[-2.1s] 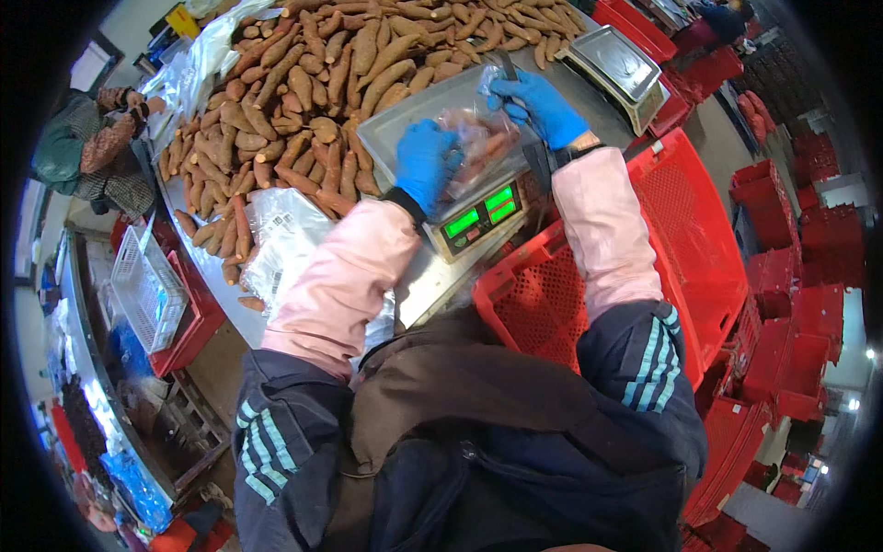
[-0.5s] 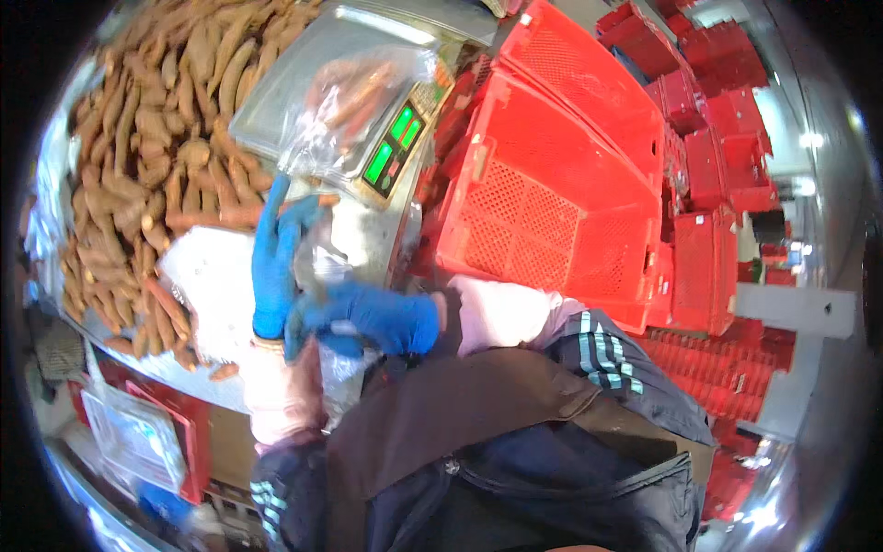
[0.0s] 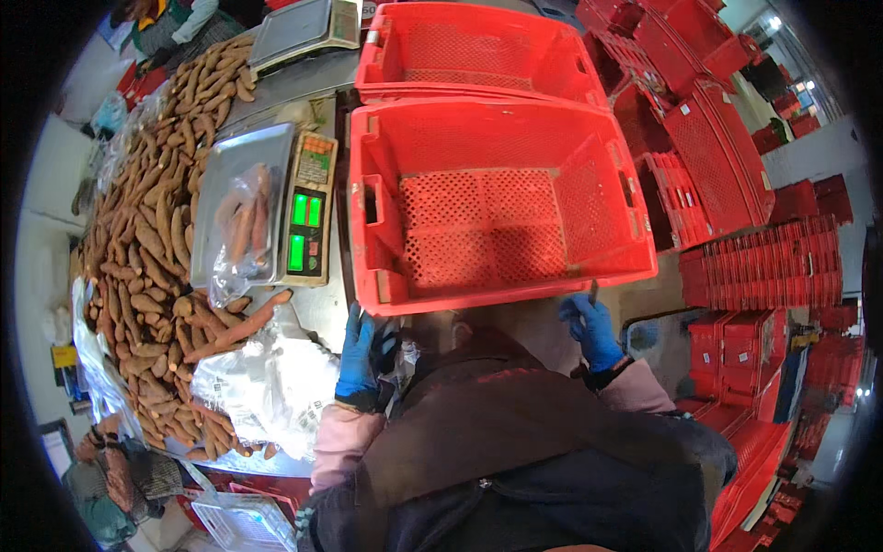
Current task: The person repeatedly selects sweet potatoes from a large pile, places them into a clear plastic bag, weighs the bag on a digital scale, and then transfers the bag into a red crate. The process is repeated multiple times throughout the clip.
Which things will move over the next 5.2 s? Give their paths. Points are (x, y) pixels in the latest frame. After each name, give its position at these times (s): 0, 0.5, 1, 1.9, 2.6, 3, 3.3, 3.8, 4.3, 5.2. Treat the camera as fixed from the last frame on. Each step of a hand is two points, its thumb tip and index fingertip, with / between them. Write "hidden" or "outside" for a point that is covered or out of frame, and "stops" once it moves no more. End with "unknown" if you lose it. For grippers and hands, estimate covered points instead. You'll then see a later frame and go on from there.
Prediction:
clear plastic bag of sweet potatoes: (244, 224) (244, 224) (244, 224) (244, 224) (244, 224) (244, 226) (245, 226) (211, 222) (221, 222) (214, 239)
red plastic crate: (494, 214) (489, 201) (478, 198) (478, 145) (330, 192) stops
small paring knife: (592, 294) (607, 291) (609, 264) (611, 219) (470, 175) (342, 153) (248, 148) (194, 119) (234, 91) (144, 145)
left hand: (369, 323)/(363, 305) (396, 301)/(390, 289) (413, 295)/(402, 282) (393, 208)/(390, 201) (329, 267)/(305, 252) (234, 279)/(223, 283) (213, 274)/(218, 273) (142, 275)/(139, 261) (173, 280)/(166, 267) (343, 227)/(351, 230)
right hand: (574, 293)/(562, 301) (606, 281)/(605, 294) (622, 273)/(617, 287) (603, 212)/(599, 227) (397, 289)/(384, 294) (249, 199)/(249, 171) (253, 168)/(263, 173) (191, 132)/(194, 141) (221, 102)/(213, 118) (143, 149)/(126, 190)

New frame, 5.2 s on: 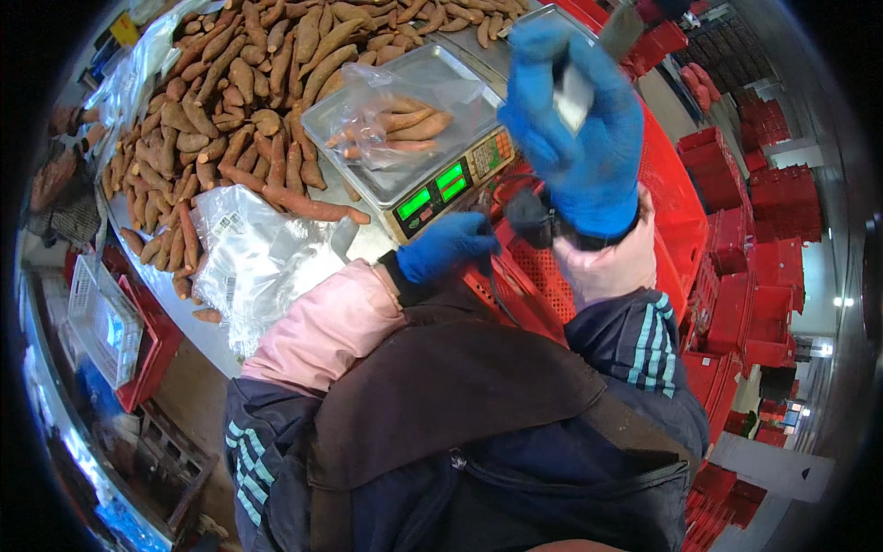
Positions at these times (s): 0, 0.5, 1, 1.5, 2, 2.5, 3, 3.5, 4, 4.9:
clear plastic bag of sweet potatoes: (393, 121) (393, 121) (393, 121) (405, 119) (394, 122) (410, 129) (429, 118) (405, 139) stops
small paring knife: (596, 62) (557, 94) (534, 114) (519, 128) (493, 96) (466, 67) (466, 74) (465, 80) (465, 85) (450, 73)
left hand: (497, 245)/(494, 250) (513, 329)/(536, 311) (436, 242)/(443, 224) (381, 142)/(325, 104) (335, 127)/(323, 113) (392, 98)/(399, 91) (420, 105)/(425, 97) (361, 112)/(374, 112) (347, 125)/(360, 122) (349, 94)/(367, 93)
right hand: (579, 52)/(518, 34) outside outside (505, 109)/(490, 97) (454, 107)/(465, 94) (442, 77)/(429, 75) (426, 72)/(399, 56) (427, 110)/(428, 107) (448, 92)/(449, 100) (429, 76)/(425, 90)

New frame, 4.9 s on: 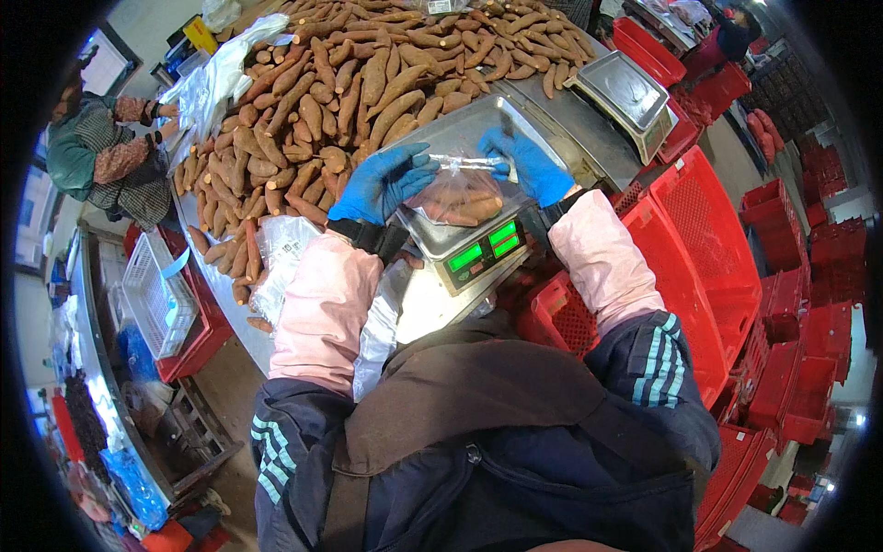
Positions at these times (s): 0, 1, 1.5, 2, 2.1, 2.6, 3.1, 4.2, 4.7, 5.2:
clear plastic bag of sweet potatoes: (459, 193) (450, 207) (673, 255) (607, 293) (600, 297) hidden hidden hidden hidden hidden
small paring knife: (506, 131) (652, 205) (704, 243) hidden hidden hidden (361, 323) (342, 279) hidden hidden
clear plastic bag with printed label: hidden hidden hidden hidden hidden (349, 349) (350, 352) (342, 348) (338, 337) (331, 359)
left hand: (406, 150)/(424, 148) (413, 167)/(425, 152) (352, 221)/(373, 216) (388, 311)/(395, 303) (377, 326)/(385, 317) (328, 374)/(337, 364) (293, 414)/(302, 403) (292, 362)/(294, 349) (311, 352)/(306, 357) (303, 365)/(297, 351)
right hand: (486, 134)/(483, 146) (454, 163)/(444, 151) (694, 246)/(687, 242) (632, 259)/(627, 258) (656, 235)/(652, 232) (445, 174)/(431, 167) (359, 332)/(357, 325) (338, 304)/(336, 295) (343, 287)/(348, 286) (325, 331)/(329, 323)

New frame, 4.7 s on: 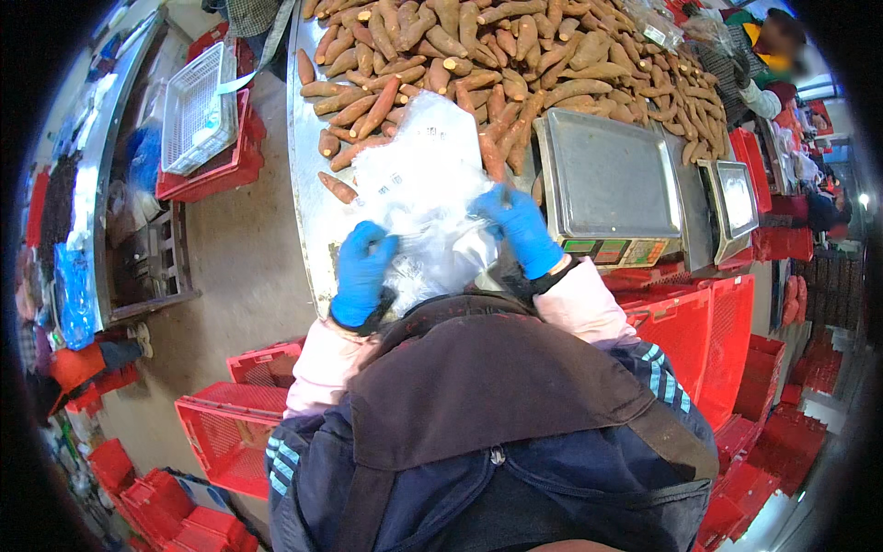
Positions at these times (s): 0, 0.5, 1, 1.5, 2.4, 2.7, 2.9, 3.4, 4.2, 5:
small paring knife: hidden hidden hidden hidden hidden hidden hidden hidden (476, 244) (516, 222)
clear plastic bag with printed label: (435, 246) (419, 264) (408, 253) (425, 261) (441, 260) (441, 261) (423, 252) (438, 251) (426, 260) (433, 256)
long reddish sweet potato: (493, 159) (493, 159) (528, 141) (438, 240) (450, 245) (437, 246) (436, 247) (433, 248) (430, 250) (422, 246)
brown sweet potato with cut tip: hidden hidden hidden (524, 113) (532, 108) (483, 158) (414, 226) (457, 237) (447, 235) (457, 240)
slender reddish sweet potato: hidden hidden hidden hidden (484, 107) (484, 107) (484, 107) (489, 139) (411, 277) (425, 283)
left hand: (393, 245)/(383, 247) (383, 255)/(389, 236) (341, 224)/(354, 219) (380, 236)/(400, 228) (372, 218)/(391, 215) (372, 205)/(395, 200) (371, 201)/(393, 192) (376, 214)/(386, 196) (337, 247)/(350, 230) (359, 291)/(376, 264)
right hand: (477, 203)/(478, 205) (433, 234)/(438, 228) (511, 158)/(527, 149) (461, 255)/(460, 244) (488, 131)/(511, 126) (480, 183)/(473, 149) (431, 244)/(421, 220) (466, 126)/(474, 129) (478, 255)/(483, 241) (504, 235)/(502, 232)

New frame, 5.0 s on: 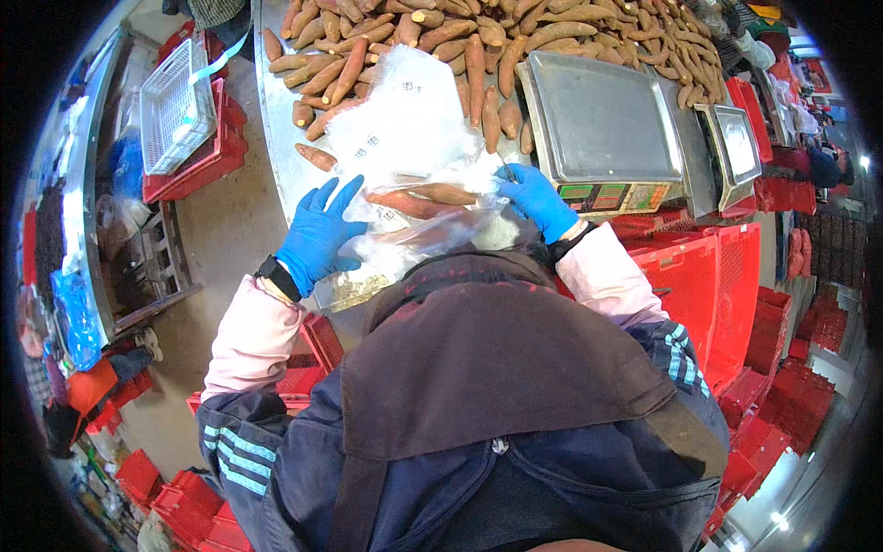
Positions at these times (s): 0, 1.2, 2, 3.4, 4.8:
small paring knife: (506, 171) hidden hidden (686, 148) (672, 145)
clear plastic bag with printed label: (421, 214) (606, 101) (606, 101) (611, 126) (602, 107)
brown sweet potato with cut tip: (444, 195) (618, 98) hidden hidden (626, 108)
red sweet potato with cut tip: (349, 70) (349, 70) (351, 67) (611, 112) (580, 110)
left hand: (348, 259)/(362, 229) (480, 119)/(493, 99) (356, 80)/(339, 72) (598, 130)/(629, 100) (394, 104)/(398, 90)
right hand: (494, 186)/(492, 183) (672, 173)/(666, 163) (508, 164)/(496, 165) (675, 144)/(671, 139) (675, 122)/(654, 113)

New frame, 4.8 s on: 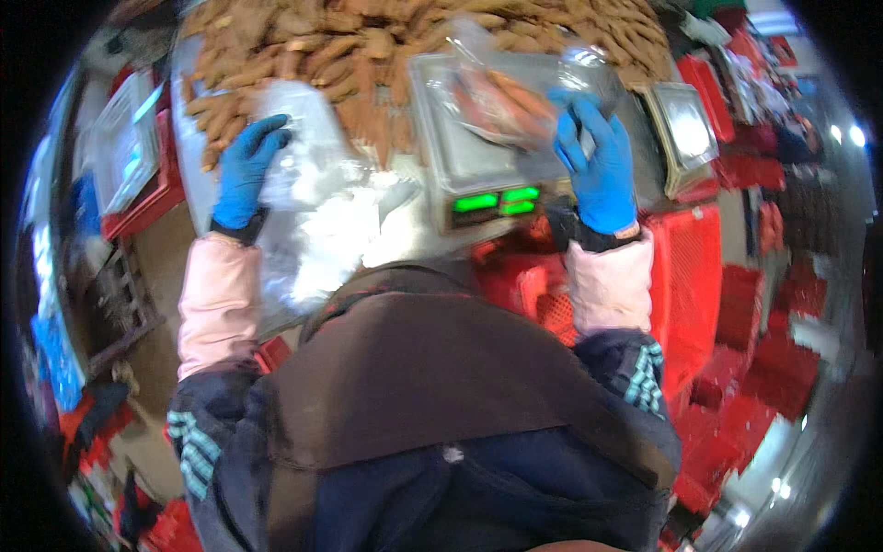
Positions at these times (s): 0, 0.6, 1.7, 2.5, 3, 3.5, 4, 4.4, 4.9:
small paring knife: (582, 131) (490, 154) (359, 144) (366, 154) (379, 139) hidden hidden hidden (628, 82)
clear plastic bag with printed label: (504, 99) (518, 88) (518, 88) (518, 88) (518, 88) (518, 88) (524, 95) (535, 103) (512, 90)
brown sweet potato with cut tip: (521, 97) hidden (537, 86) (537, 86) (537, 86) hidden hidden hidden hidden
short plump sweet potato: hidden (223, 117) (341, 168) (334, 170) (312, 197) (553, 51) (526, 104) (529, 108) (524, 100)
left hand: (280, 136)/(285, 120) (243, 121)/(236, 107) (362, 175)/(349, 147) (347, 190)/(340, 147) (332, 212)/(331, 175) (470, 44)/outside (477, 53)/(468, 43) (505, 38)/outside (440, 16)/(448, 15)
right hand: (583, 103)/(557, 97) (472, 157)/(452, 162) (376, 154)/(369, 141) (347, 178)/(336, 137) (365, 157)/(355, 158) (545, 51)/(559, 35) (578, 78)/(573, 67) (618, 57)/(629, 56) (627, 69)/(614, 60)

